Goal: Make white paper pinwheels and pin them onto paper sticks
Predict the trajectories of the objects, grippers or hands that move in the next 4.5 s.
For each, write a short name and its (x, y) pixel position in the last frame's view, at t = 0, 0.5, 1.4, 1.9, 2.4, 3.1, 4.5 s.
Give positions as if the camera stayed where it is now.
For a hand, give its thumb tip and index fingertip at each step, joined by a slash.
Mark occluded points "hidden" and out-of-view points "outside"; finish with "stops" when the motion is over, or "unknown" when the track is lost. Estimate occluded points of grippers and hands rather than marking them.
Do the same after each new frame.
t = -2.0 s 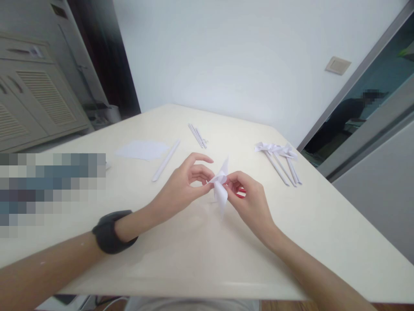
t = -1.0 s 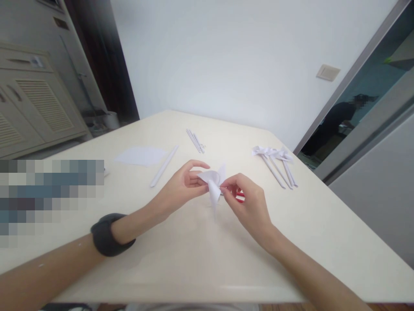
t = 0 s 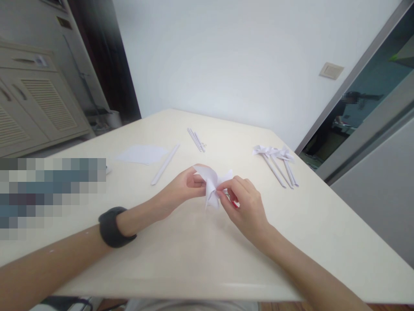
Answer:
white paper pinwheel head: (213, 184) (214, 183) (219, 191) (217, 191) (216, 201) (221, 188) (231, 179)
long white paper stick: (166, 165) (166, 165) (166, 165) (166, 165) (166, 165) (166, 165) (185, 159)
left hand: (218, 190)/(219, 175) (214, 189)/(215, 175) (215, 187)/(216, 190) (213, 189)/(214, 190) (215, 197)/(217, 197) (200, 176)/(203, 174) (181, 175)/(191, 164)
right hand: (223, 192)/(220, 195) (222, 192)/(219, 194) (220, 191)/(219, 194) (219, 190)/(224, 174) (217, 207)/(217, 191) (222, 194)/(224, 190) (232, 182)/(234, 182)

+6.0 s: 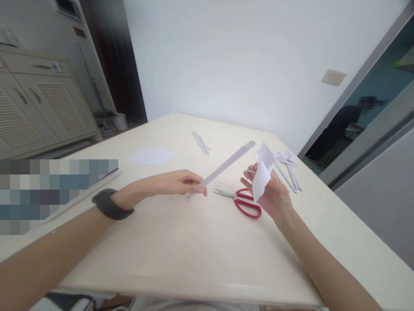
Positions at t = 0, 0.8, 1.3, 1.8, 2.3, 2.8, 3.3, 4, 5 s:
long white paper stick: (222, 168) (208, 203) (206, 206) (207, 203) (208, 204) (207, 203) (210, 203) (214, 209) (214, 207)
left hand: (204, 191)/(204, 197) (191, 230)/(187, 235) (189, 228)/(185, 236) (191, 226)/(188, 234) (190, 226)/(187, 233) (190, 223)/(187, 231) (191, 226)/(187, 232) (198, 239)/(199, 232) (207, 233)/(217, 231)
right hand: (263, 176)/(256, 169) (265, 174)/(265, 168) (265, 172)/(265, 168) (265, 169)/(262, 165) (263, 168)/(262, 164) (262, 169)/(261, 162) (264, 169)/(258, 166) (270, 173)/(263, 167) (262, 172)/(256, 163)

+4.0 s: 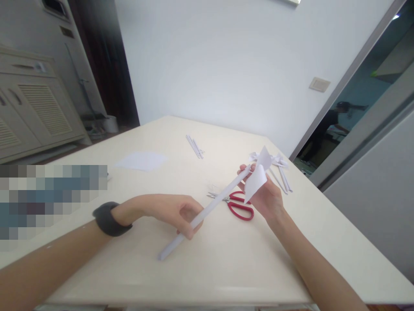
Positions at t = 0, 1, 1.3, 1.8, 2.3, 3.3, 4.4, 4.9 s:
white paper pinwheel head: (258, 173) (256, 168) (253, 166) (246, 169) (247, 163) (251, 169) (225, 222) (225, 223)
long white paper stick: (207, 211) (207, 209) (207, 211) (204, 212) (206, 207) (213, 182) (220, 175) (221, 177)
left hand: (192, 242)/(193, 235) (200, 235)/(211, 233) (200, 235)/(210, 233) (199, 231)/(211, 232) (202, 218)/(213, 223) (204, 186)/(210, 193) (206, 188)/(210, 190) (207, 188)/(209, 191)
right hand: (261, 174)/(254, 168) (253, 173)/(248, 164) (251, 172)/(248, 163) (248, 171)/(247, 169) (261, 162)/(255, 163) (257, 169)/(250, 166) (231, 215)/(228, 218) (230, 216)/(231, 221)

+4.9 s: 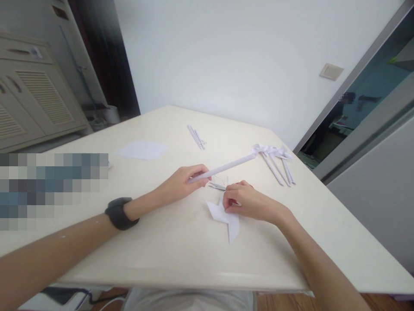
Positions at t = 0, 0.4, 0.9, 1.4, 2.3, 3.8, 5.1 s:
white paper pinwheel head: (225, 215) (225, 215) (227, 199) (225, 198) (225, 189) (218, 187) (223, 181)
long white paper stick: (223, 168) (222, 168) (216, 158) (213, 167) (207, 169) (202, 169) (205, 160)
left hand: (208, 179)/(209, 183) (208, 179)/(209, 182) (208, 180)/(210, 177) (214, 190)/(217, 185) (211, 180)/(217, 186) (216, 186)/(218, 182) (207, 170)/(218, 174)
right hand: (231, 208)/(231, 213) (233, 211)/(230, 215) (231, 193)/(230, 193) (226, 195)/(223, 192) (227, 184)/(223, 180) (220, 192)/(219, 184) (229, 179)/(227, 181)

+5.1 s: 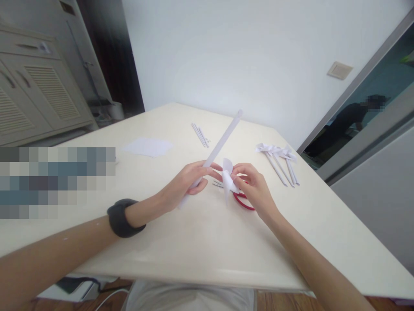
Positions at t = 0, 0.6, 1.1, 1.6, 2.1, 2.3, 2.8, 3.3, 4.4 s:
white paper pinwheel head: (228, 179) (223, 185) (220, 186) (223, 191) (234, 179) (252, 168) (268, 158) stops
long white paper stick: (212, 158) (226, 154) (228, 154) (235, 156) (229, 148) (227, 156) (228, 162) (229, 162) (232, 160)
left hand: (214, 168)/(224, 172) (217, 183)/(216, 183) (215, 184)/(214, 181) (217, 186)/(217, 183) (215, 176)/(212, 175) (215, 171)/(210, 180) (215, 174)/(213, 184) (217, 174)/(214, 186) (217, 171)/(216, 182)
right hand: (235, 177)/(233, 179) (228, 183)/(226, 186) (224, 185)/(219, 181) (224, 188)/(218, 188) (233, 177)/(228, 180) (251, 164)/(245, 163) (268, 155)/(267, 158) (270, 154)/(270, 160) (271, 154)/(270, 160)

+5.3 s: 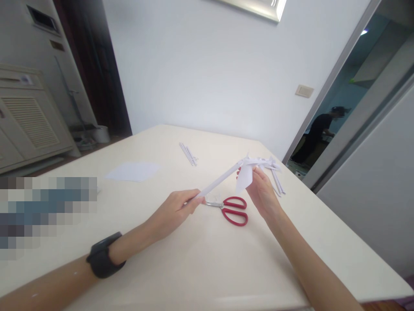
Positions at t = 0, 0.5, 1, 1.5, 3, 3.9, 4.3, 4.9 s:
white paper pinwheel head: (246, 171) (244, 169) (245, 171) (241, 173) (240, 172) (240, 173) (213, 199) (216, 197)
long white paper stick: (214, 185) (208, 196) (209, 198) (205, 209) (203, 212) (206, 216) (201, 265) (200, 263)
left hand: (204, 196)/(204, 207) (207, 203)/(206, 215) (207, 205)/(205, 218) (207, 209)/(208, 223) (209, 207)/(210, 222) (208, 205)/(213, 212) (205, 199)/(212, 203) (213, 215)/(217, 211)
right hand: (248, 171)/(245, 172) (249, 170)/(247, 174) (248, 172)/(247, 174) (246, 172)/(243, 161) (246, 173)/(239, 172) (243, 174)/(237, 176) (218, 197)/(211, 203) (219, 195)/(214, 202)

